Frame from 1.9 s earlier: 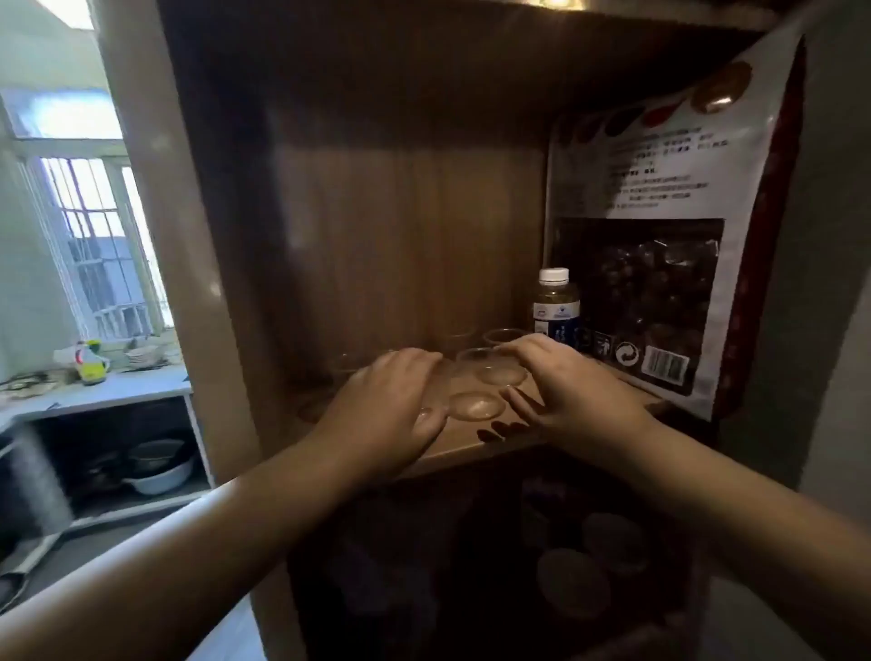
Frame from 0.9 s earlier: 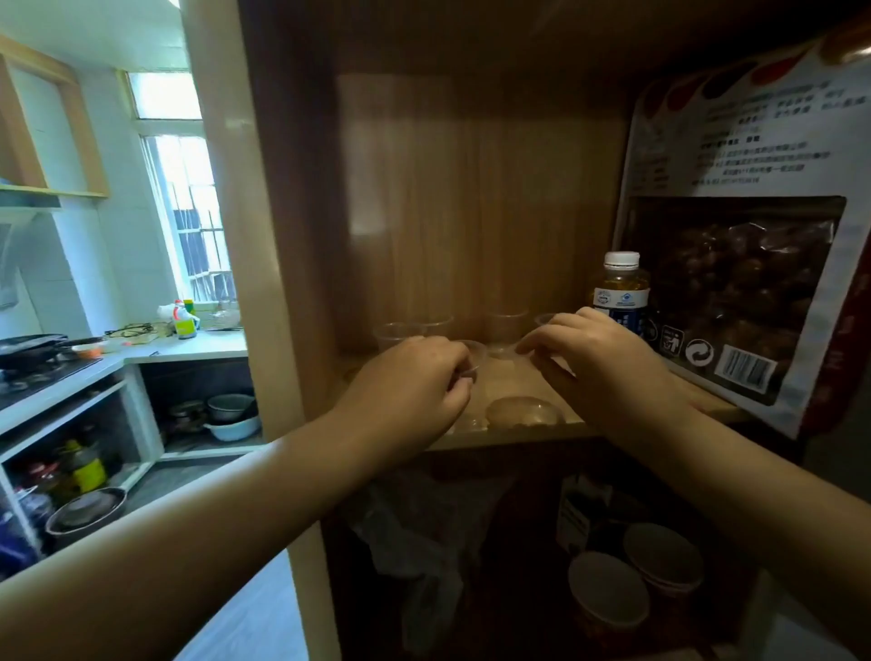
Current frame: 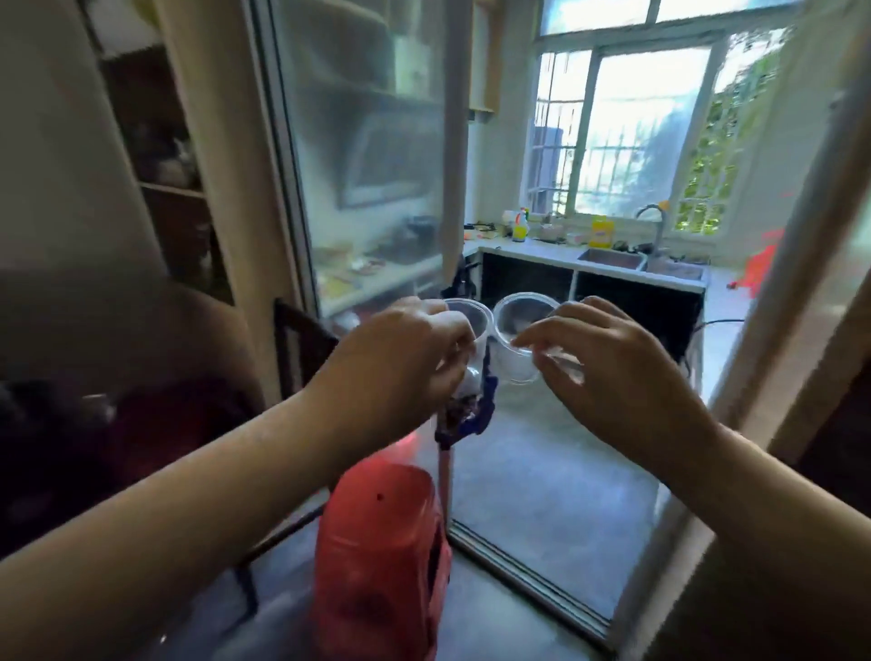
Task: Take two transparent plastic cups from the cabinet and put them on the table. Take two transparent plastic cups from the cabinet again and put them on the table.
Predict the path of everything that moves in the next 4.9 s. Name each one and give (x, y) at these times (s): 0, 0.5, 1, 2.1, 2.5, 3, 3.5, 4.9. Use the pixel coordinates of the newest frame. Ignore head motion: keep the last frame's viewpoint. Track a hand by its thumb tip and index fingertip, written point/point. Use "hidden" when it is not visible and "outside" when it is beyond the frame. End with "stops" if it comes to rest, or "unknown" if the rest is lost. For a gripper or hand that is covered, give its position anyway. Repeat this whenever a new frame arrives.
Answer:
transparent plastic cup: (463, 341) (46, 429) (131, 372) outside outside outside outside hidden
transparent plastic cup: (521, 335) (122, 405) (180, 351) outside outside outside outside hidden
left hand: (471, 347)/(466, 349) (26, 440)/(32, 445) (128, 381)/(134, 388) outside outside outside outside (50, 287)/(93, 251)
right hand: (538, 353)/(515, 345) (133, 417)/(115, 408) (195, 361)/(190, 353) outside outside outside outside (80, 289)/(160, 268)

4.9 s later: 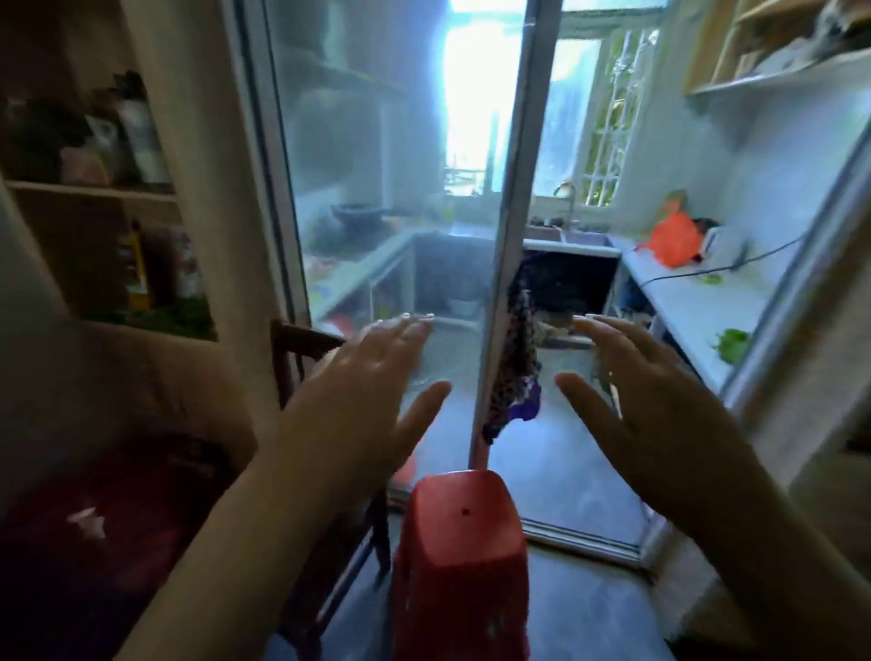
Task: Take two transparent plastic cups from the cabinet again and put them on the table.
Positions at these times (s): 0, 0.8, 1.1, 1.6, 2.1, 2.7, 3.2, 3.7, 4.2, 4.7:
transparent plastic cup: hidden hidden hidden outside outside outside outside outside (797, 287) (597, 432)
transparent plastic cup: hidden outside outside outside outside outside outside outside outside (806, 367)
left hand: (454, 373)/(436, 306) outside outside outside outside outside outside outside outside (760, 427)/(749, 437)
right hand: (550, 368)/(570, 317) outside outside outside outside outside outside outside outside (781, 376)/(770, 380)

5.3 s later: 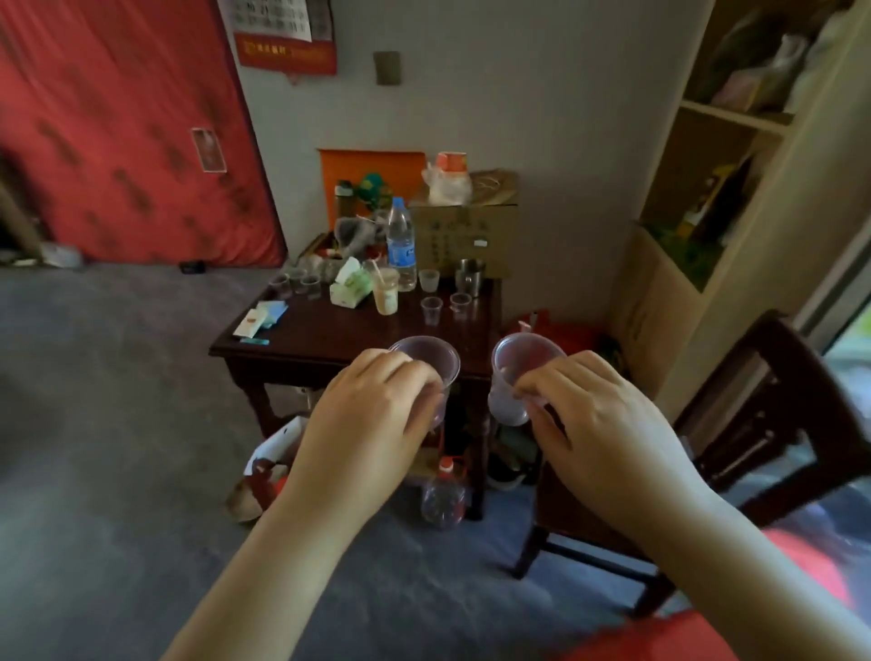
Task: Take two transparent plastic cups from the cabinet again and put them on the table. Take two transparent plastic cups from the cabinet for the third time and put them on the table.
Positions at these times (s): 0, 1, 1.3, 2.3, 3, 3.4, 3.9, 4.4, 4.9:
transparent plastic cup: (426, 375) (422, 288) (429, 299) (442, 319) (437, 279) (432, 245) hidden hidden hidden
transparent plastic cup: (521, 376) (464, 281) (463, 289) (465, 311) (465, 308) (465, 308) hidden hidden hidden
left hand: (431, 395)/(428, 394) (422, 294)/(424, 293) (430, 303)/(430, 306) (447, 323)/(446, 322) (461, 234)/(464, 227) (528, 250)/(539, 241) outside unknown
right hand: (531, 407)/(527, 401) (467, 288)/(460, 288) (466, 297)/(462, 297) (467, 320)/(463, 315) (492, 237)/(498, 234) (548, 276)/(566, 268) unknown

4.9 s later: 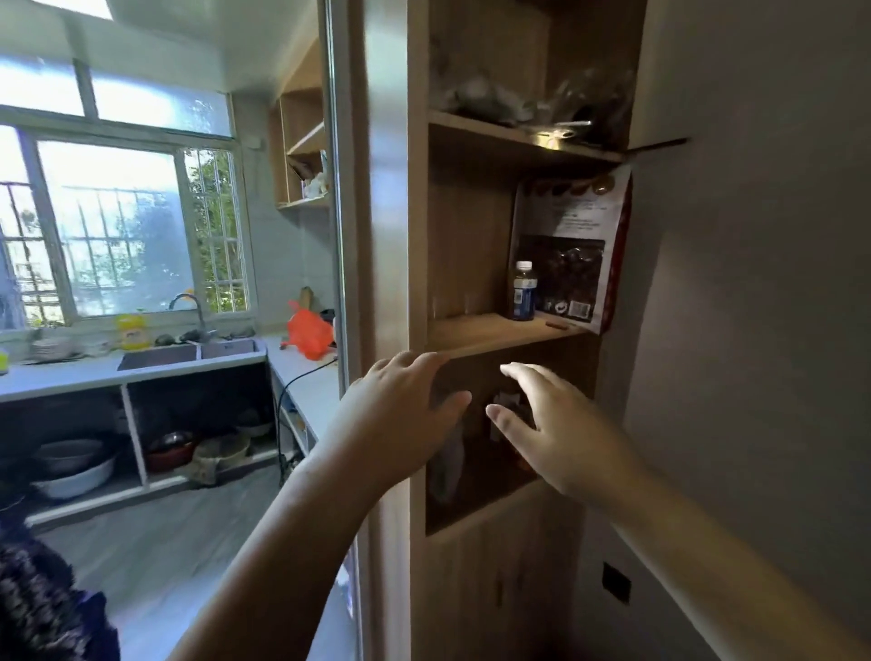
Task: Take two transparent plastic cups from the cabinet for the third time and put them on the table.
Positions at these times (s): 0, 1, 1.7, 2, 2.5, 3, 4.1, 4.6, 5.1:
transparent plastic cup: (437, 308) hidden (444, 303) (447, 306) (465, 302) (450, 334) hidden hidden hidden
transparent plastic cup: (475, 303) (475, 303) (468, 302) (471, 304) (495, 301) (473, 326) hidden hidden hidden
left hand: (471, 386)/(456, 347) (472, 310)/(455, 286) (448, 304)/(443, 295) (451, 309)/(451, 295) (469, 297)/(473, 289) (453, 331)/(455, 333) unknown
right hand: (486, 400)/(497, 352) (487, 299)/(484, 282) (470, 303)/(468, 302) (474, 302)/(465, 299) (502, 299)/(492, 298) (479, 325)/(480, 325) unknown

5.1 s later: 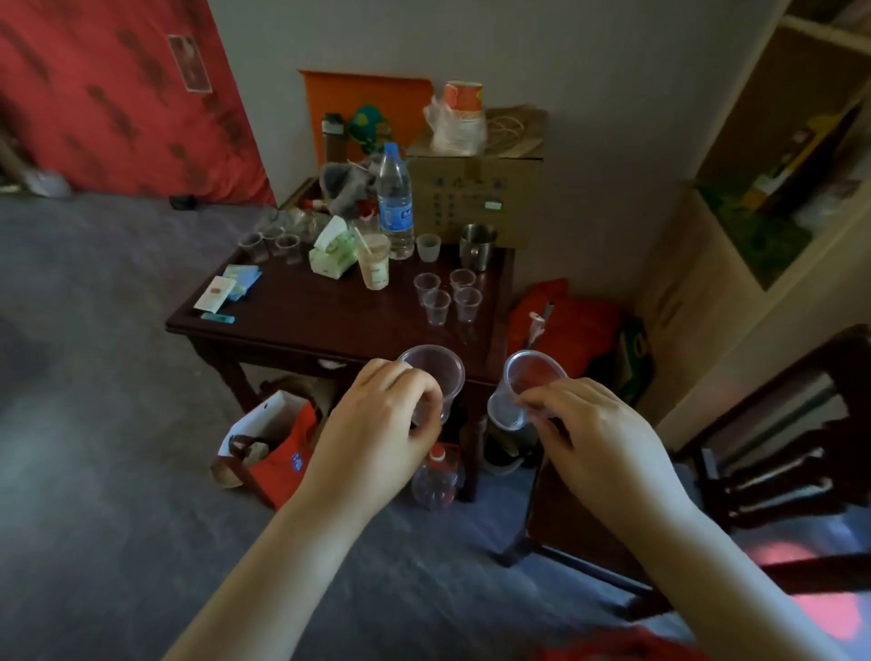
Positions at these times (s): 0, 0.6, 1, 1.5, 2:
transparent plastic cup: (430, 382) (409, 291) (425, 306) (432, 317) (430, 323)
transparent plastic cup: (524, 388) (459, 294) (462, 302) (467, 316) (466, 314)
left hand: (431, 412)/(432, 408) (403, 308)/(405, 308) (423, 320)/(427, 317) (427, 330)/(435, 326) (427, 335)/(436, 327)
right hand: (535, 423)/(520, 402) (462, 311)/(452, 301) (462, 320)/(453, 307) (465, 335)/(460, 321) (470, 332)/(462, 317)

